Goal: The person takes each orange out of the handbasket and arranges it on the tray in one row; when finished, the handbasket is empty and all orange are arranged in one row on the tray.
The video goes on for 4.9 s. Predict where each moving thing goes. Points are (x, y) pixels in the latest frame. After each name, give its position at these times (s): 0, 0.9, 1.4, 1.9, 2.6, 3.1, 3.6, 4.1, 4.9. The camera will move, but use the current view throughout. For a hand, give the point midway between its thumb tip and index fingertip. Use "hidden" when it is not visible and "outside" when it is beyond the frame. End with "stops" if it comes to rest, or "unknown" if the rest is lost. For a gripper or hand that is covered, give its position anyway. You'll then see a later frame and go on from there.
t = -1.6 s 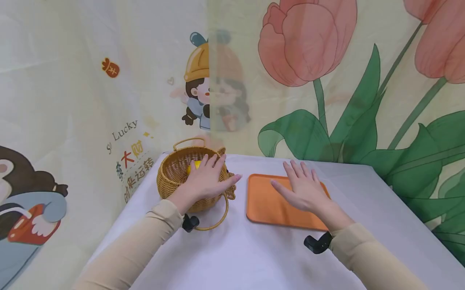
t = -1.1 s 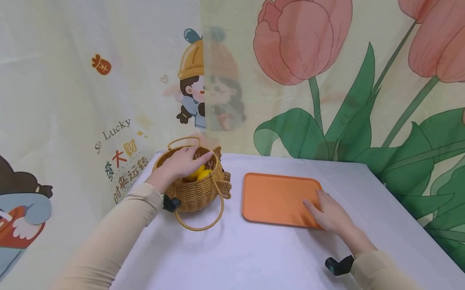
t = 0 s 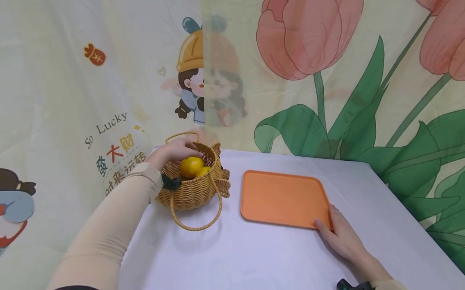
left hand: (198, 152) (206, 158) (206, 165) (208, 167) (207, 169) (205, 176) (207, 173) (206, 175) (205, 168)

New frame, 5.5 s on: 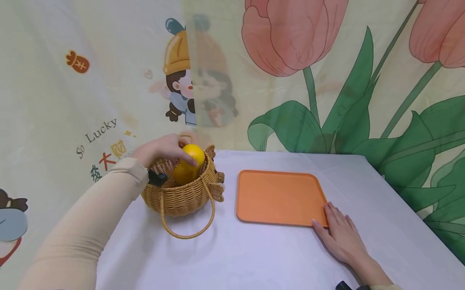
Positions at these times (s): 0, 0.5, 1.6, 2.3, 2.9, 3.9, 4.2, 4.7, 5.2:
yellow-orange citrus fruit: (192, 156) (198, 148) (227, 147) (236, 149) (248, 156) (255, 160) (258, 162) (264, 166) (269, 168)
left hand: (193, 159) (200, 149) (229, 147) (237, 150) (248, 156) (257, 160) (260, 163) (265, 166) (269, 168)

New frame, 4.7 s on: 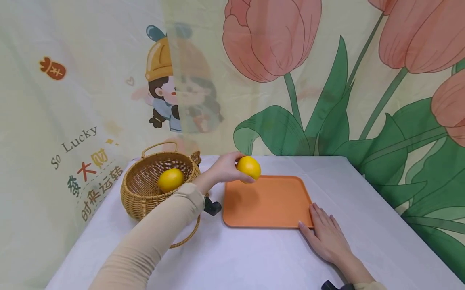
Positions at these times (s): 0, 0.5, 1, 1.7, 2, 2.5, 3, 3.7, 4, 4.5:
yellow-orange citrus fruit: (248, 169) (253, 172) (260, 175) (273, 177) (274, 177) (278, 181) (278, 181) (283, 182) stops
left hand: (250, 170) (254, 171) (262, 175) (274, 177) (275, 177) (279, 179) (279, 180) stops

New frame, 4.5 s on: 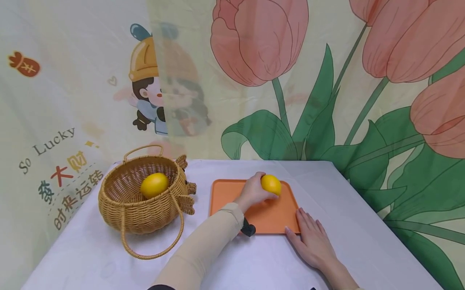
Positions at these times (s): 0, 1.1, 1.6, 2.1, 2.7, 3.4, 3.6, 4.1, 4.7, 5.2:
left hand: (270, 185) (268, 181) (268, 180) (268, 180) (267, 180) (266, 179) (266, 178) (265, 174) (265, 170) (258, 170)

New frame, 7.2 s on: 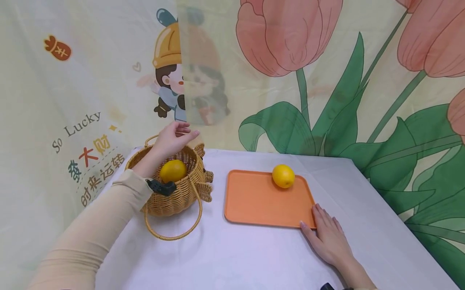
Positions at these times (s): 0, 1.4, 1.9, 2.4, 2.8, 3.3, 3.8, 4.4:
left hand: (191, 128) (172, 170) (174, 167) (173, 171) (175, 169) (177, 167) stops

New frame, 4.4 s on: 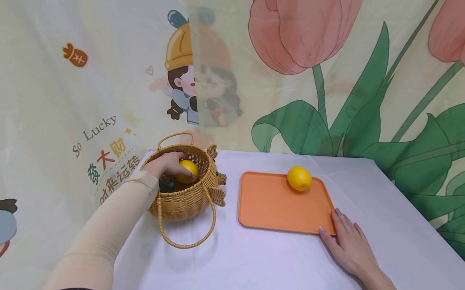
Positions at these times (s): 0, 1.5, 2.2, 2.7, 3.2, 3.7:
yellow-orange citrus fruit: (187, 172) (187, 168) (185, 162) (191, 151) (204, 146) (216, 146)
left hand: (189, 168) (189, 164) (189, 159) (195, 148) (207, 142) (218, 143)

